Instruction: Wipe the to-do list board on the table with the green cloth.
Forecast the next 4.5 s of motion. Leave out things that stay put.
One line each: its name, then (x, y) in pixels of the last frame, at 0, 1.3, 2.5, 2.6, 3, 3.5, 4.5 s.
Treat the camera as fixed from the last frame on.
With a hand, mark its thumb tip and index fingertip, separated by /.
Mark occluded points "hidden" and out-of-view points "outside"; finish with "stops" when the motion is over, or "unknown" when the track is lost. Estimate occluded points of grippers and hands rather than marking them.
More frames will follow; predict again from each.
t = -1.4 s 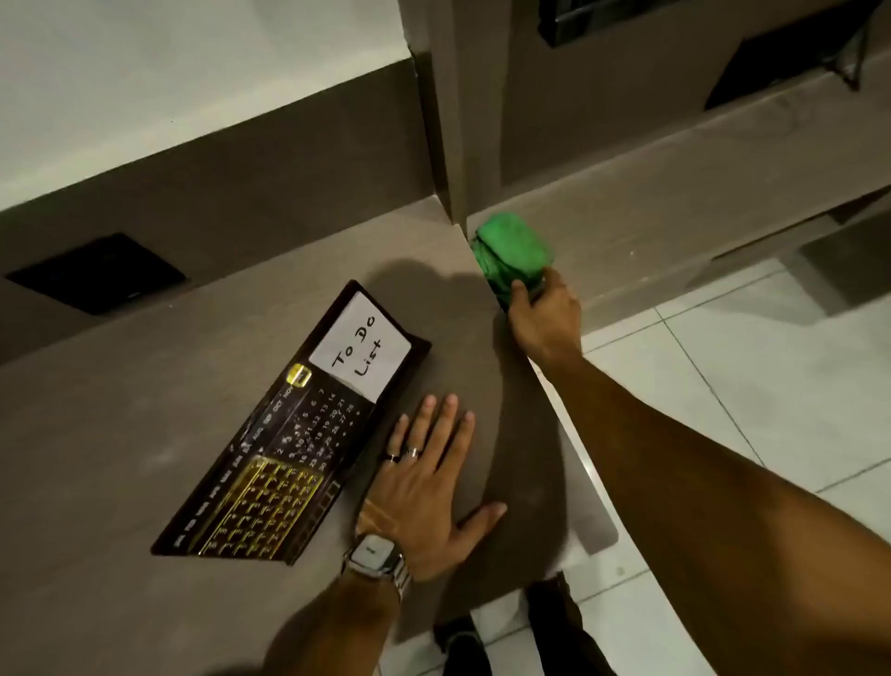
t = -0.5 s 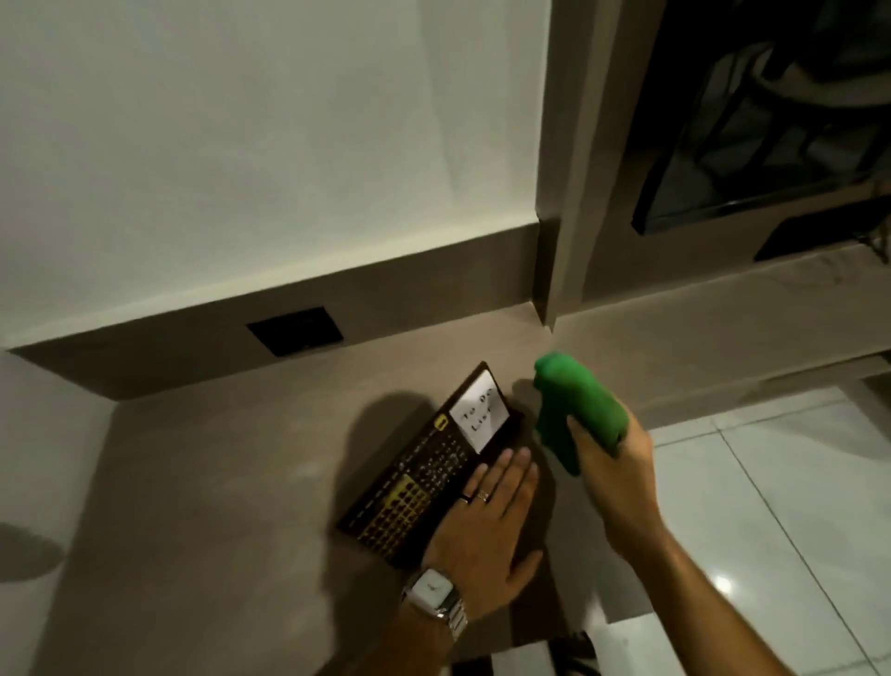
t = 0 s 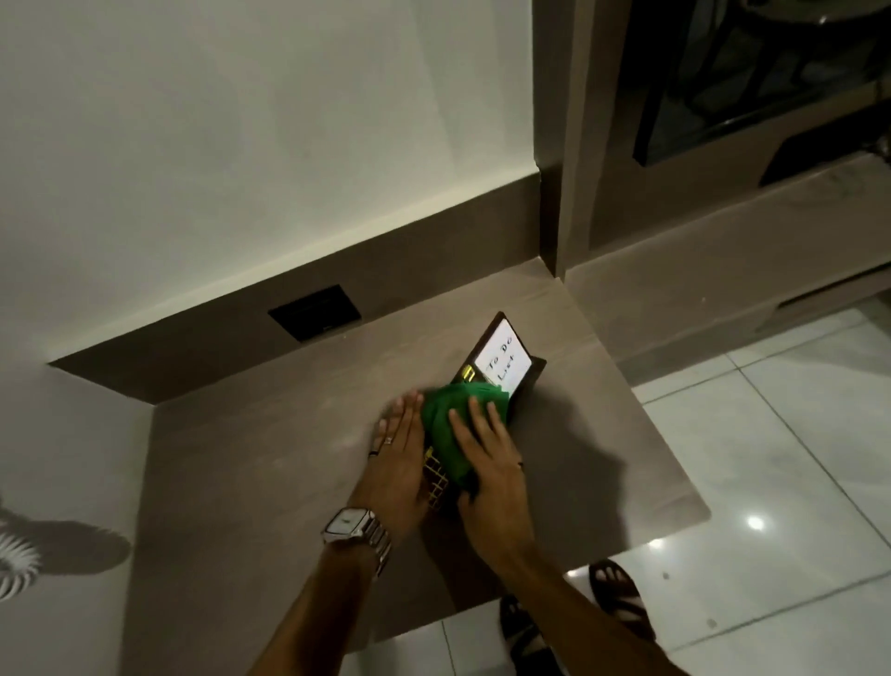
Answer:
green cloth: (461, 421) (457, 443) (496, 429) (477, 467) (489, 448) (534, 388) (486, 455)
right hand: (467, 481)/(458, 405) (456, 507)/(428, 443) (497, 483)/(480, 457) (482, 537)/(459, 505) (485, 497)/(463, 470) (527, 402)/(547, 386) (491, 469)/(502, 443)

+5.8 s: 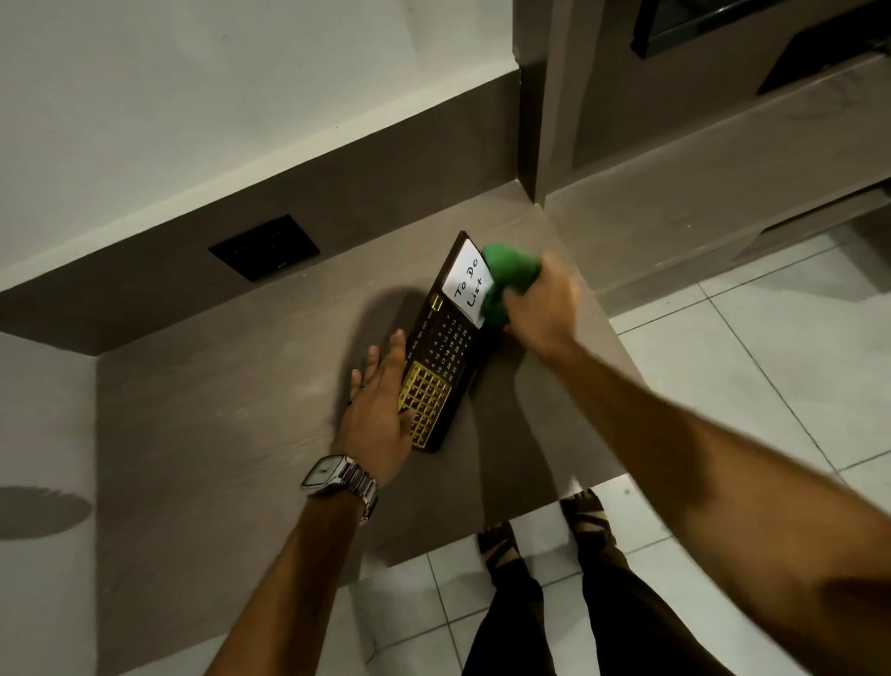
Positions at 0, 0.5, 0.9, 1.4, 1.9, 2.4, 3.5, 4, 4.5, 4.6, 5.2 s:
green cloth: (508, 279) (512, 253) (513, 301) (438, 363) (462, 341) (477, 347) (467, 369) (495, 329) (465, 374) (500, 290) (431, 361)
right hand: (514, 299)/(525, 272) (518, 272)/(535, 245) (515, 318)/(529, 298) (426, 423)/(421, 354) (477, 395)/(442, 342) (481, 400)/(453, 345) (477, 411)/(446, 363) (511, 375)/(472, 334) (495, 424)/(457, 377) (517, 349)/(501, 282) (448, 415)/(411, 358)

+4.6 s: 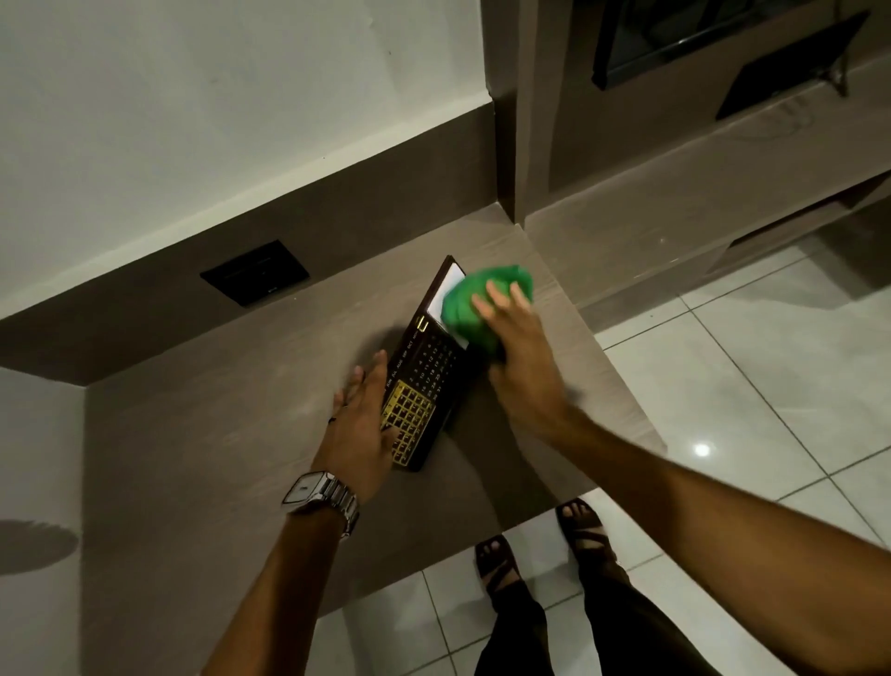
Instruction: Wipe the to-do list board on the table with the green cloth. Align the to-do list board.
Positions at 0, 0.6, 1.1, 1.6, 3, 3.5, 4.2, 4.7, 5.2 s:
green cloth: (483, 304) (419, 375) (435, 345) (450, 415) (578, 252) stops
to-do list board with calendar: (429, 365) (429, 363) (423, 362) (421, 362) (416, 368) (416, 368) (421, 366) (379, 362) (361, 355)
left hand: (395, 427)/(378, 349) (399, 435)/(380, 350) (391, 429)/(375, 355) (388, 430)/(373, 356) (558, 443)/(525, 377) (558, 440)/(526, 376) (393, 430)/(375, 349) (274, 378)/(276, 376) (251, 356)/(226, 342)
right hand: (502, 360)/(483, 296) (438, 427)/(400, 372) (458, 402)/(414, 358) (463, 467)/(421, 441) (592, 249)/(607, 251) (591, 286)/(595, 272) (437, 289)/(418, 268) (441, 285)/(432, 285) (422, 272)/(415, 260)

